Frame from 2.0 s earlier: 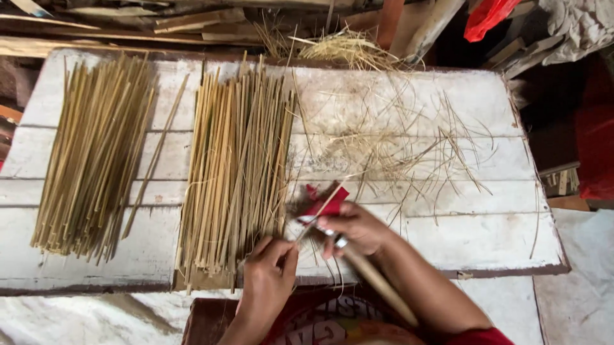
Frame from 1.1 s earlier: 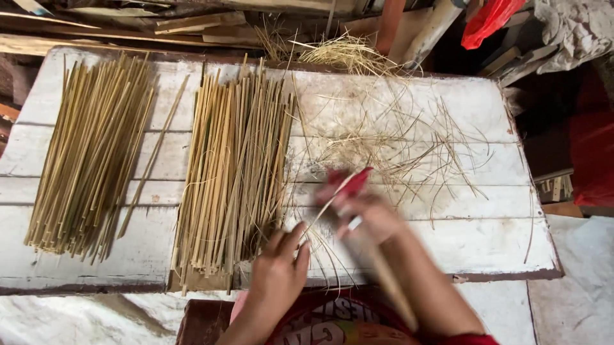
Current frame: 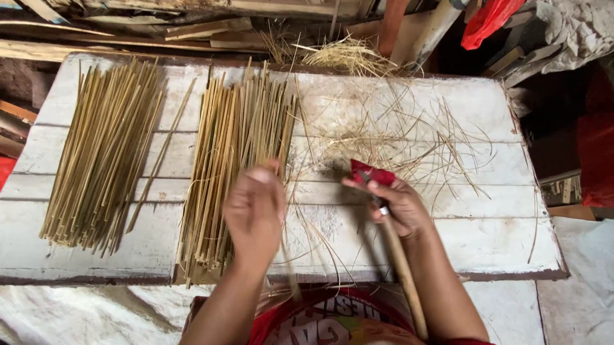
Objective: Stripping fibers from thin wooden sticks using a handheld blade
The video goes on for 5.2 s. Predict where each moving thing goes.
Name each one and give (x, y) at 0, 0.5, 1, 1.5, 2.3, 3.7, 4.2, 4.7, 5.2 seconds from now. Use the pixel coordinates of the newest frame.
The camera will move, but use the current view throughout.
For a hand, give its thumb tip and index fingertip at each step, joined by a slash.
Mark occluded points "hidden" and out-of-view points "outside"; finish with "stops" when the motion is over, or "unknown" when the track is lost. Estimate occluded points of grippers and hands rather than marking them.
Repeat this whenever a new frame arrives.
long wooden-handled knife: (396, 251) (408, 254) (402, 251) (365, 273) (392, 241) (397, 230) (397, 224) (397, 221) (427, 212)
thin bamboo stick: (283, 225) (245, 198) (313, 207) (318, 223) (312, 225) (311, 235) (313, 229) (316, 228) (316, 233)
left hand: (283, 180)/(295, 174) (211, 180)/(216, 167) (241, 250)/(249, 246) (303, 245)/(306, 237) (298, 246)/(303, 244) (299, 253)/(308, 246) (301, 248)/(310, 236) (306, 244)/(315, 237) (303, 254)/(313, 251)
right hand: (369, 185)/(366, 176) (391, 187)/(384, 180) (383, 187)/(373, 180) (323, 224)/(309, 198) (354, 187)/(342, 178) (365, 169)/(366, 167) (366, 158)/(362, 159) (366, 156)/(358, 149) (411, 136)/(409, 122)

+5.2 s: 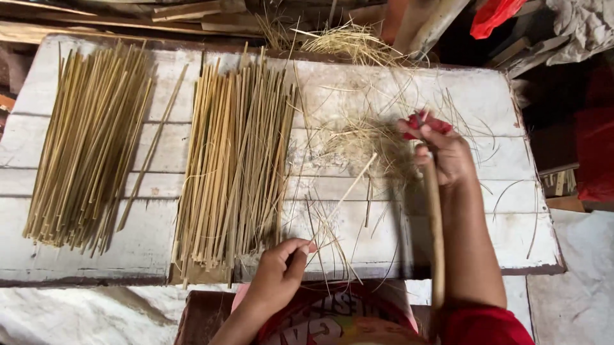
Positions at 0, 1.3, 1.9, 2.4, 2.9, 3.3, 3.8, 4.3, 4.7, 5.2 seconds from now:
long wooden-handled knife: (434, 209) (393, 249) (384, 257) (362, 269) (406, 213) (293, 199) (403, 210) (462, 240) (449, 242) (427, 256)
thin bamboo stick: (319, 230) (284, 259) (274, 265) (288, 244) (199, 266) (106, 164) hidden hidden hidden hidden
loose pile of bamboo shavings: (372, 142) (372, 142) (372, 142) (372, 142) (372, 142) (372, 142) (372, 142) (368, 133) (352, 51) (343, 51)
left hand: (307, 252)/(317, 249) (300, 250)/(303, 247) (304, 243)/(303, 244) (298, 244)/(298, 236) (215, 249)/(214, 270) (143, 175)/(119, 170) (254, 277)/(238, 198) (395, 208)/(373, 188) (357, 83)/(344, 65) (281, 178)/(279, 185)
right hand: (420, 130)/(417, 115) (361, 191)/(355, 175) (355, 205)/(344, 189) (322, 227)/(307, 208) (377, 142)/(369, 130) (222, 142)/(214, 135) (374, 145)/(370, 131) (456, 177)/(449, 165) (434, 183)/(422, 173) (409, 205)/(398, 186)

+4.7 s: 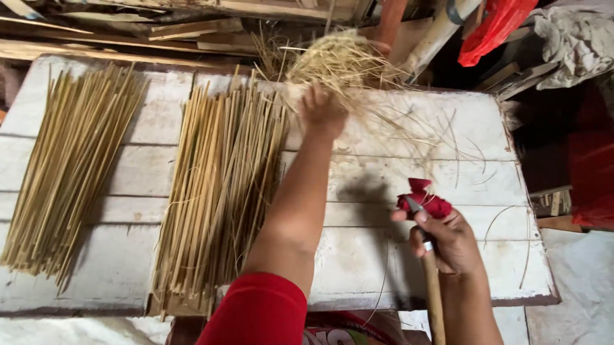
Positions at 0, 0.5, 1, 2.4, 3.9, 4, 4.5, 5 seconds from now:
long wooden-handled knife: (433, 280) (411, 293) (397, 302) (391, 278) (386, 258) (402, 239) (392, 249) (386, 254)
thin bamboo stick: hidden (266, 185) (268, 219) (292, 242) (297, 247) (294, 247) (297, 242) (297, 239)
loose pile of bamboo shavings: (341, 77) (328, 79) stops
left hand: (345, 109)/(333, 91) (267, 205)/(264, 211) (277, 244)/(285, 236) (282, 269)/(288, 254) (268, 292)/(281, 293) (269, 292)/(278, 287) (276, 283)/(282, 275) (276, 281)/(279, 276)
right hand: (418, 217)/(407, 206) (394, 238)/(383, 217) (377, 244)/(361, 218) (349, 200)/(354, 192) (337, 192)/(320, 172) (372, 163)/(364, 144) (356, 170)/(345, 162) (347, 184)/(336, 154)

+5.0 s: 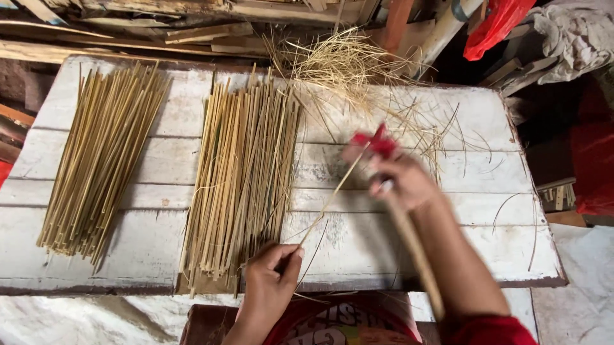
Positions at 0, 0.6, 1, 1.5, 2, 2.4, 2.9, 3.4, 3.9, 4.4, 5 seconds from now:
long wooden-handled knife: (404, 228) (358, 280) (383, 263) (390, 253) (376, 278) (364, 285) (407, 258) (400, 262) (408, 257) (410, 241) (414, 236)
thin bamboo stick: (319, 218) (317, 221) (320, 221) (319, 221) (299, 255) (292, 269) (251, 186) (250, 199) (335, 208) (325, 230) (324, 230)
left hand: (300, 257)/(302, 253) (301, 256)/(301, 256) (300, 250)/(299, 249) (297, 251)/(294, 248) (312, 244)/(312, 222) (312, 248)/(319, 246) (247, 191)/(269, 192) (265, 203)/(277, 202) (310, 258)/(297, 222) (307, 257)/(309, 251) (306, 257)/(309, 256)
right hand: (367, 165)/(354, 138) (319, 239)/(307, 207) (343, 216)/(340, 194) (352, 196)/(341, 182) (332, 228)/(327, 215) (326, 248)/(317, 239) (390, 191)/(381, 179) (397, 188)/(363, 185) (381, 191)/(367, 182) (380, 174)/(367, 168) (391, 164)/(369, 164)

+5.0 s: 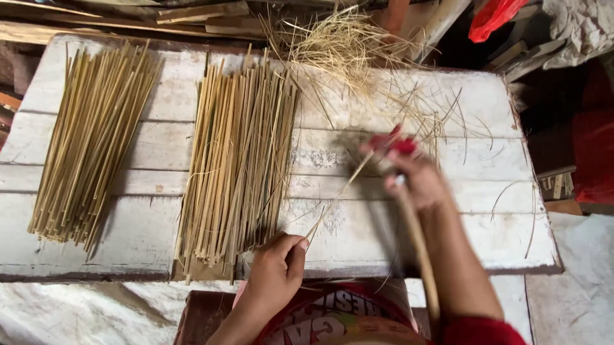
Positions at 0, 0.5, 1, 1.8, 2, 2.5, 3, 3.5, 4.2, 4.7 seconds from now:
long wooden-handled knife: (413, 224) (405, 233) (394, 256) (408, 233) (377, 265) (408, 233) (367, 261) (417, 240) (382, 253) (385, 247)
thin bamboo stick: (321, 218) (322, 218) (315, 230) (317, 230) (306, 229) (322, 221) (302, 229) (307, 226) (307, 231) (293, 238)
left hand: (303, 245)/(306, 244) (304, 251)/(311, 235) (301, 253)/(312, 242) (303, 255)/(304, 252) (301, 242)/(302, 240) (308, 247)/(308, 246) (299, 236)/(297, 239) (294, 240)/(291, 247) (302, 236)/(296, 246) (299, 234)/(293, 235)
right hand: (391, 151)/(368, 152) (378, 169)/(383, 176) (360, 197)/(363, 190) (379, 177)/(356, 152) (339, 215)/(346, 221) (381, 168)/(367, 152) (325, 214)/(305, 192) (396, 171)/(402, 175) (349, 206)/(338, 193) (353, 192)/(344, 183)

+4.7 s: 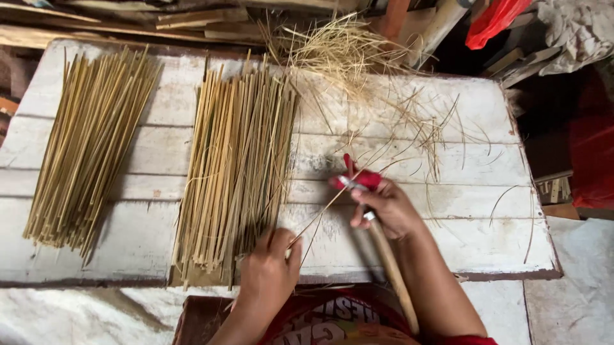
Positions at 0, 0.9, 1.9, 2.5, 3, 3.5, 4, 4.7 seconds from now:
long wooden-handled knife: (385, 251) (398, 249) (373, 206) (320, 220) (371, 248) (388, 253) (381, 273) (443, 230)
thin bamboo stick: (293, 242) (291, 262) (149, 246) (106, 177) (132, 170) stops
thin bamboo stick: hidden hidden hidden hidden (236, 178) (298, 226) (325, 225) (334, 210)
left hand: (298, 239)/(292, 239) (306, 249)/(311, 251) (162, 234)/(163, 246) (116, 175)/(108, 176) (242, 200)/(232, 199) (290, 241)/(293, 237) (312, 251)/(314, 245) (299, 260)/(306, 251)
right hand: (353, 196)/(344, 186) (373, 189)/(366, 174) (335, 120)/(325, 109) (275, 164)/(262, 153) (342, 189)/(335, 180) (370, 186)/(349, 169) (337, 217)/(323, 203) (429, 151)/(410, 131)

